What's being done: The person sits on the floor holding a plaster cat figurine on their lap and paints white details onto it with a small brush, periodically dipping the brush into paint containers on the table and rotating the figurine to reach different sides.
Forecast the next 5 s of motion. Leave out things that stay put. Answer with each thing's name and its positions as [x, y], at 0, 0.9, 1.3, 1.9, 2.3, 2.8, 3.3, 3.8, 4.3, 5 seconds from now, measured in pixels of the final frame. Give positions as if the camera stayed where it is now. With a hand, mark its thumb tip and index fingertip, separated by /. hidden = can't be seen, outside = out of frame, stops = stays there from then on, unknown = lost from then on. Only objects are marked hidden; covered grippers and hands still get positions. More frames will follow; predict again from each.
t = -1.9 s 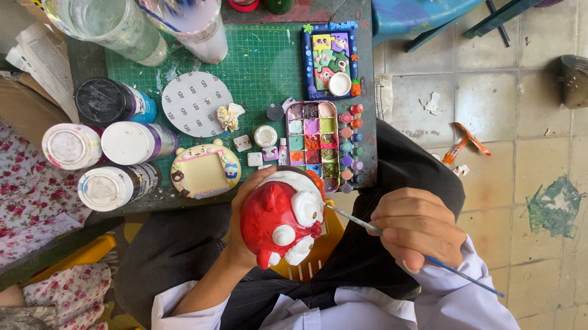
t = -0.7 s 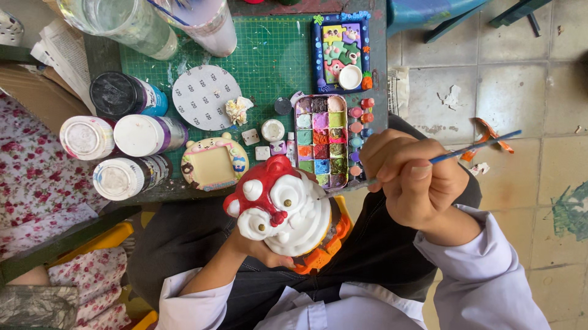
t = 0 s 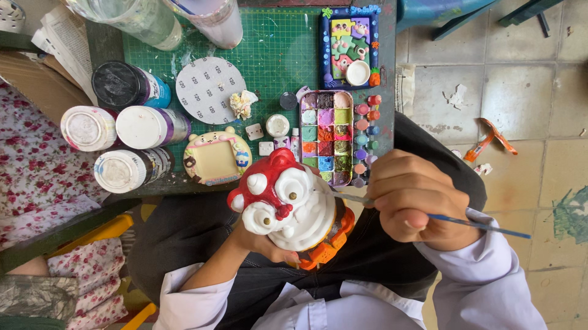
red and white plaster figurine: [292, 209] [292, 205] [292, 205] [287, 220] [295, 215] [299, 196] [299, 194] [314, 214] stops
thin blue paintbrush: [429, 215] [421, 225] [427, 215] [445, 134] [411, 217] [407, 219] [411, 225] [429, 171] [421, 186] [418, 185]
left hand: [314, 244]/[311, 169] [305, 250]/[306, 169] [307, 255]/[309, 172] [265, 266]/[306, 185] [275, 260]/[314, 186] [301, 249]/[322, 178] [306, 245]/[324, 183] [303, 259]/[331, 198] [302, 259]/[337, 206] [306, 261]/[335, 208]
right hand: [417, 227]/[385, 198] [413, 236]/[382, 206] [403, 220]/[381, 194] [457, 134]/[420, 136] [423, 234]/[390, 204] [397, 230]/[380, 199] [405, 238]/[379, 205] [432, 178]/[397, 174] [413, 194]/[383, 187] [404, 188]/[384, 181]

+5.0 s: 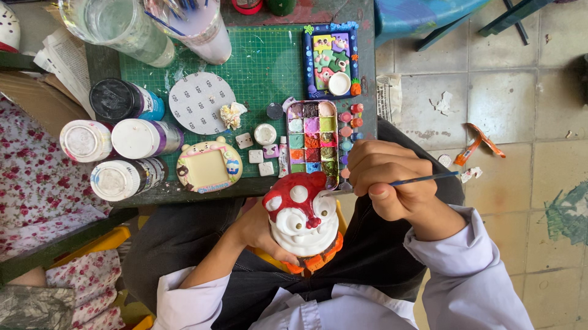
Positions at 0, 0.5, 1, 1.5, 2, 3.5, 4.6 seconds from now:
red and white plaster figurine: [303, 220] [305, 220] [308, 217] [308, 217] [308, 214] [287, 230] [214, 188]
thin blue paintbrush: [390, 184] [394, 182] [372, 202] [379, 221] [377, 233] [414, 196] [390, 113]
left hand: [295, 263]/[322, 212] [299, 264]/[322, 197] [307, 260]/[319, 184] [306, 260]/[320, 184] [309, 256]/[313, 183] [281, 228]/[272, 245] [260, 194]/[244, 161]
right hand: [375, 187]/[361, 182] [378, 183]/[365, 180] [365, 209]/[349, 208] [373, 231]/[352, 220] [372, 247]/[354, 232] [418, 205]/[389, 216] [398, 106]/[385, 111]

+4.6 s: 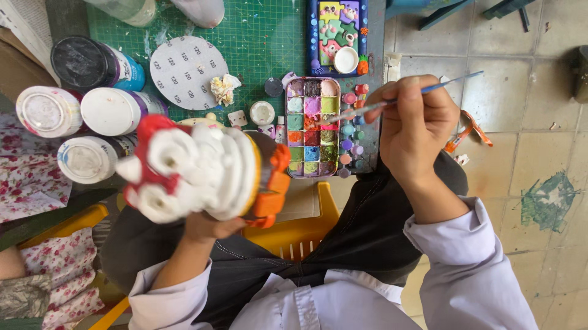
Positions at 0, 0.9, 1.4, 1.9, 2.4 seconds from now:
red and white plaster figurine: [204, 171] [184, 144] [155, 149] [174, 136] [185, 138]
thin blue paintbrush: [402, 97] [284, 107] [282, 101] [320, 81] [357, 64]
left hand: [254, 178]/[239, 142] [137, 192]/[198, 130] [100, 200]/[180, 105] [122, 179]/[184, 124] [140, 191]/[203, 128]
right hand: [412, 89]/[396, 94] [272, 112]/[275, 106] [268, 109]/[274, 105] [312, 75]/[311, 79] [378, 45]/[359, 60]

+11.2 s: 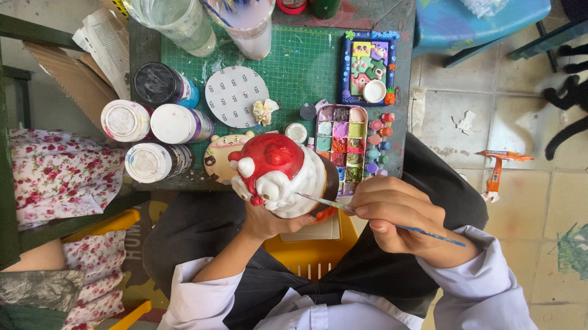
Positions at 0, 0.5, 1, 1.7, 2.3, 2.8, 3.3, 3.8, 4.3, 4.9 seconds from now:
red and white plaster figurine: hidden hidden [286, 180] [296, 182] [297, 181] [295, 177] [295, 172] [313, 180] stops
thin blue paintbrush: [380, 219] [377, 218] [398, 207] [365, 220] [378, 220] [368, 219] [367, 210] [376, 212] [368, 206] [369, 207]
right hand: [371, 220]/[363, 206] [364, 214]/[358, 206] [395, 204]/[383, 195] [354, 217]/[352, 207] [366, 207]/[361, 200] [358, 207]/[355, 201] [361, 200]/[355, 193] [372, 200]/[366, 197] [356, 193]/[353, 190] [356, 195]/[354, 190]

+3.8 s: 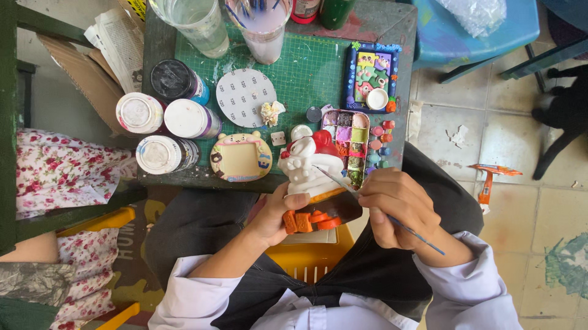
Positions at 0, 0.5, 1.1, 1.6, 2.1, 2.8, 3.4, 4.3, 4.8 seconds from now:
red and white plaster figurine: [316, 181] [315, 179] [315, 179] [311, 178] [325, 230] [314, 231] [307, 235] stops
thin blue paintbrush: [379, 210] [371, 204] [372, 204] [404, 188] [426, 202] [366, 267] [372, 277] [366, 254] [365, 256]
left hand: [304, 195]/[327, 178] [304, 193]/[329, 180] [305, 194]/[328, 177] [300, 195]/[321, 176] [310, 248]/[330, 207] [319, 254]/[325, 210] [320, 264]/[307, 209] [323, 265]/[311, 211] [323, 264]/[311, 213]
right hand: [375, 199]/[369, 195] [359, 192]/[357, 188] [359, 193]/[358, 188] [402, 182]/[393, 175] [440, 202]/[427, 190] [358, 261]/[353, 254] [360, 269]/[357, 262] [363, 254]/[355, 246] [363, 255]/[355, 246]

